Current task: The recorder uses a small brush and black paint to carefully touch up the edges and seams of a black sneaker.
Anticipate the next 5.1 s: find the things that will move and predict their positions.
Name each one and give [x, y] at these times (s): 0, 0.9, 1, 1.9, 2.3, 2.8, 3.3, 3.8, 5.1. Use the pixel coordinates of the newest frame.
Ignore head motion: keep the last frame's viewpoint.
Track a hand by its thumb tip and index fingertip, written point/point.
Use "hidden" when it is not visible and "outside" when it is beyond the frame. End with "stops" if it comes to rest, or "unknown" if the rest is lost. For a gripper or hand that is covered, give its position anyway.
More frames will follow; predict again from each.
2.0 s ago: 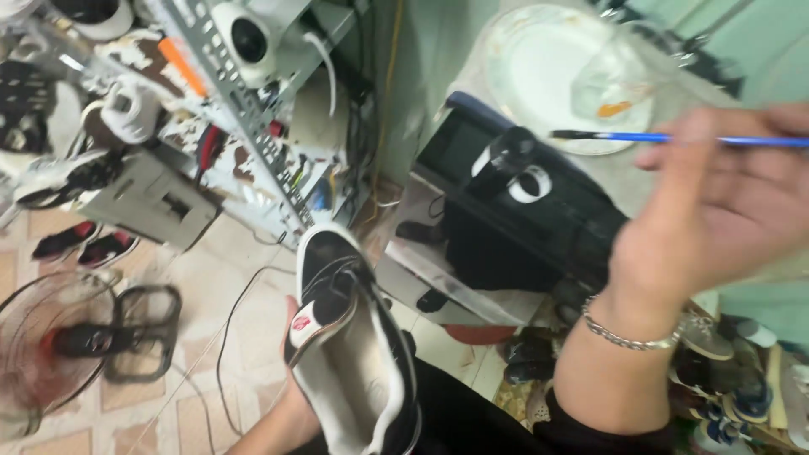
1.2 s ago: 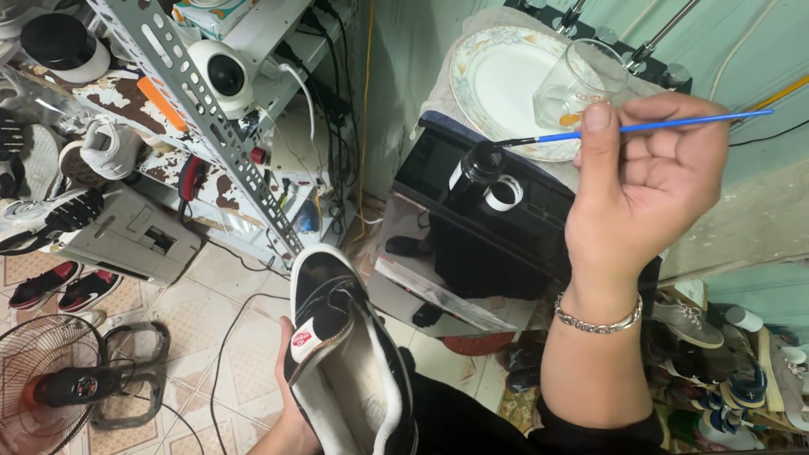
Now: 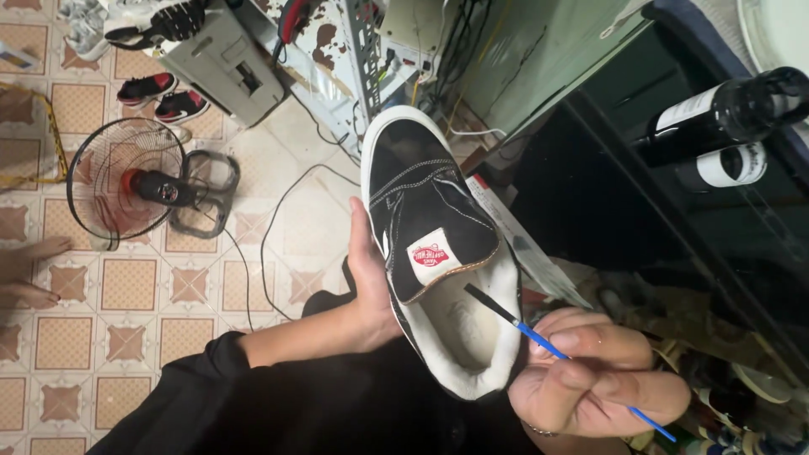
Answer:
black sneaker with white sole: [436, 250] [438, 252] [436, 252] [435, 251] [434, 251] [432, 251] [434, 254] [432, 253] [404, 269]
small blue-handled paintbrush: [566, 360] [563, 356] [567, 357] [555, 363] [567, 357] [565, 353] [570, 354] [572, 345] outside
left hand: [352, 196]/[438, 190] [351, 199]/[436, 193] [350, 200]/[435, 192] [349, 199]/[434, 191] [348, 200]/[433, 191] [349, 200]/[433, 192] [350, 201]/[434, 194] [350, 200]/[433, 193] [354, 211]/[431, 221]
right hand: [576, 353]/[612, 363] [573, 345]/[612, 356] [572, 342]/[612, 355] [560, 355]/[600, 362] [566, 348]/[607, 356] [576, 344]/[612, 354] [583, 347]/[616, 356] [583, 339]/[614, 350] outside

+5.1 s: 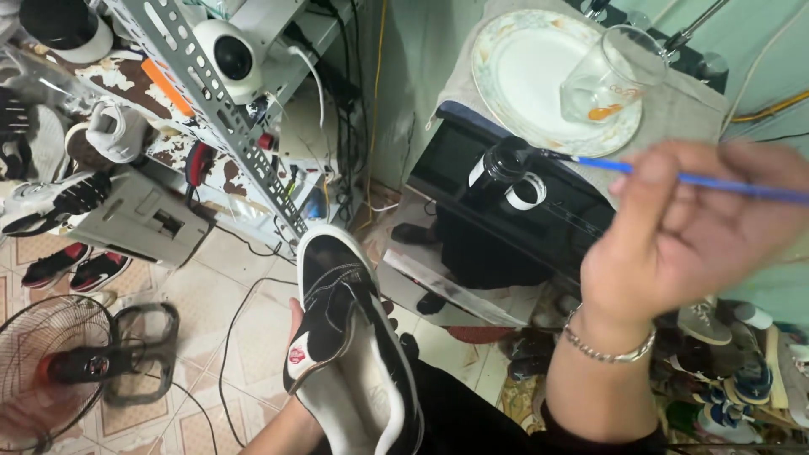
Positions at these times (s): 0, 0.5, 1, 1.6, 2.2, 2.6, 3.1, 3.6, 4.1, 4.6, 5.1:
black sneaker with white sole: [348, 341] [348, 346] [355, 344] [379, 321] [381, 322] [379, 324] stops
small blue-handled paintbrush: [676, 176] [594, 118] [671, 153] [584, 335] [477, 390] [472, 392] [480, 386] [473, 381] [473, 380] [475, 370] [472, 380]
left hand: [287, 302]/[360, 289] [292, 295]/[372, 291] [299, 293]/[377, 294] [313, 276]/[364, 261] [314, 274]/[368, 257] [312, 277]/[367, 259] [310, 277]/[368, 258] [310, 277]/[379, 258] [312, 279]/[374, 259] stops
right hand: [674, 170]/[742, 176] [542, 125]/[588, 98] [666, 142]/[707, 143] [604, 319]/[609, 321] [480, 383]/[513, 376] [474, 389]/[507, 378] [485, 379]/[515, 372] [482, 374]/[509, 362] [491, 369]/[510, 358] [488, 362]/[504, 353] [486, 367]/[504, 362]

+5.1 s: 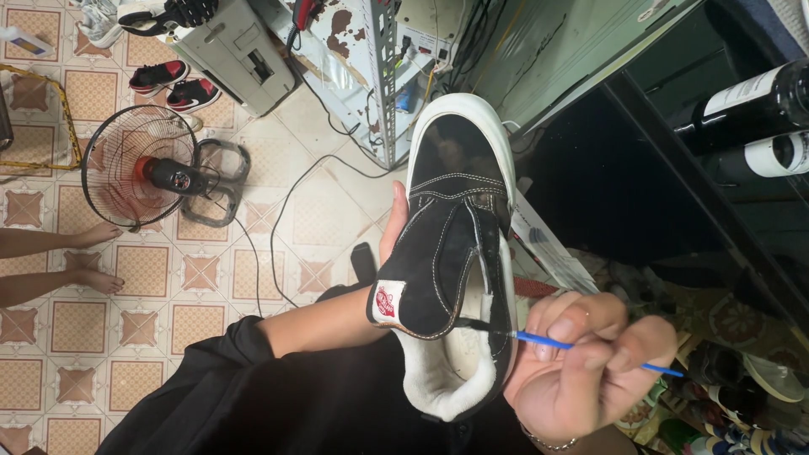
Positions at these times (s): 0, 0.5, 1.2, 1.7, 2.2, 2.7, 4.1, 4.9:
black sneaker with white sole: [450, 257] [447, 259] [448, 258] [446, 257] [446, 259] [437, 254] [403, 252] [438, 273]
small blue-handled paintbrush: [569, 346] [568, 348] [570, 334] [566, 337] [566, 344] [586, 326] hidden hidden
left hand: [395, 183]/[472, 188] [392, 184]/[469, 185] [391, 184]/[465, 186] [391, 184]/[466, 188] [390, 186]/[464, 187] [375, 185]/[444, 184] [289, 298]/[362, 237] [431, 332]/[395, 262]
right hand: [593, 339]/[620, 341] [597, 342]/[620, 341] [595, 331]/[614, 335] [592, 335]/[609, 339] [597, 335]/[610, 338] [610, 324]/[618, 323] [473, 152]/[432, 145] [469, 198]/[431, 199]

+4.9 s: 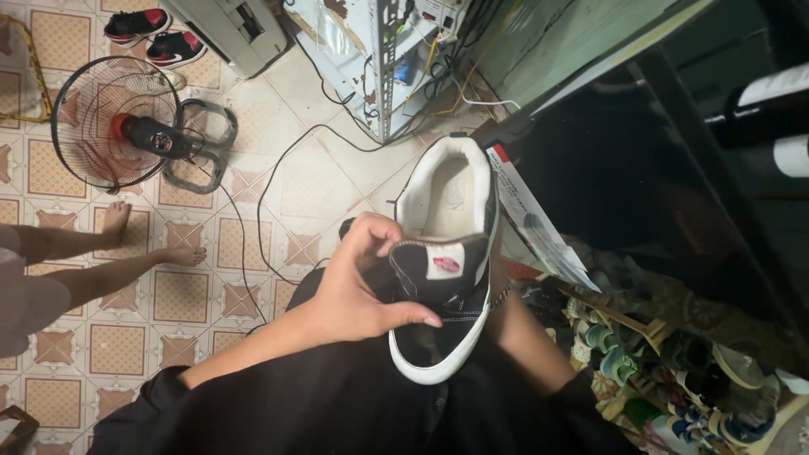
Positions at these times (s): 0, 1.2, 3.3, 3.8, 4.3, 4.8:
black sneaker with white sole: [442, 259] [430, 284] [459, 305] [446, 289] [432, 302] [428, 299]
small blue-handled paintbrush: hidden outside hidden [579, 270] [561, 257] [551, 250]
left hand: [434, 322]/[403, 245] [410, 317]/[407, 274] [430, 300]/[449, 255] [401, 271]/[423, 223] [401, 279]/[427, 236] [397, 276]/[424, 236]
right hand: [479, 182]/[439, 180] outside outside [615, 270]/[626, 256] [590, 245]/[604, 240] [569, 232]/[589, 226]

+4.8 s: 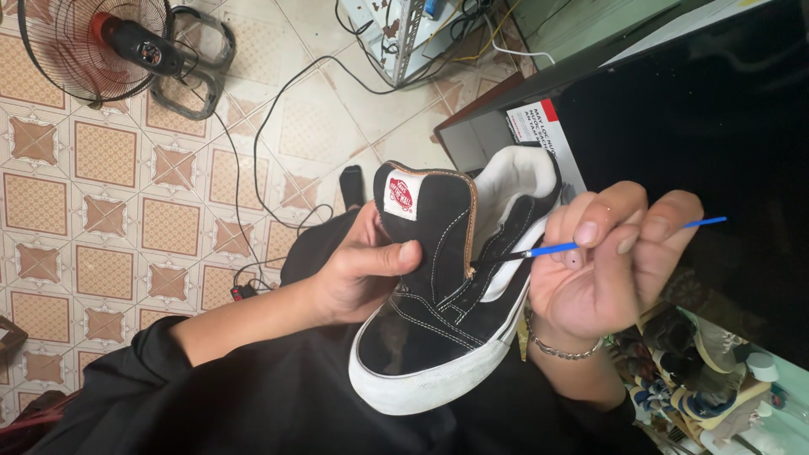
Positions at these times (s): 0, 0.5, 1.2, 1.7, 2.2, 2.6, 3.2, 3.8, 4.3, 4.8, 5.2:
black sneaker with white sole: [449, 281] [446, 278] [445, 276] [447, 277] [445, 277] [445, 277] [445, 279] [445, 281] [445, 282] [444, 282] [426, 277]
small blue-handled paintbrush: [597, 243] [594, 242] [592, 242] [594, 241] [590, 241] [591, 238] [591, 239] [591, 237] [590, 242] [588, 240] [713, 296]
left hand: [417, 251]/[451, 207] [413, 250]/[446, 207] [411, 250]/[442, 203] [415, 250]/[445, 209] [414, 250]/[445, 206] [414, 250]/[446, 206] [415, 254]/[447, 211] [413, 257]/[446, 210] [411, 256]/[445, 215] [411, 258]/[446, 216] [388, 234]/[411, 190]
right hand: [623, 226]/[649, 222] [620, 221]/[644, 224] [614, 225]/[640, 224] [617, 225]/[643, 224] [615, 225]/[643, 222] [618, 225]/[638, 227] [618, 229]/[641, 228] [617, 229]/[636, 232] [619, 231]/[641, 229] [619, 231]/[630, 234] [747, 309]/[805, 314]

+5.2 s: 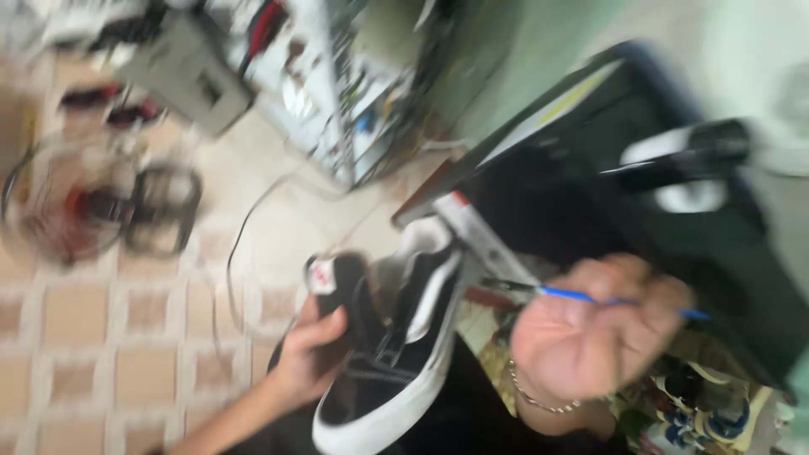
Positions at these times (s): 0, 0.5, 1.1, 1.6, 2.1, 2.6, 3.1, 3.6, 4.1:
black sneaker with white sole: [386, 341] [382, 312] [386, 310] [391, 327] [414, 354] stops
small blue-handled paintbrush: [592, 298] outside outside outside [590, 316] [525, 308] stops
left hand: [341, 311]/[359, 268] [331, 298]/[348, 262] [338, 296]/[354, 263] [350, 308]/[366, 271] [375, 322]/[399, 279] [372, 331]/[407, 291] stops
right hand: [613, 302]/[655, 295] outside outside outside [622, 331]/[642, 315] [529, 307]/[559, 291] [523, 303]/[554, 287] [525, 303]/[551, 294] [527, 303]/[552, 294]

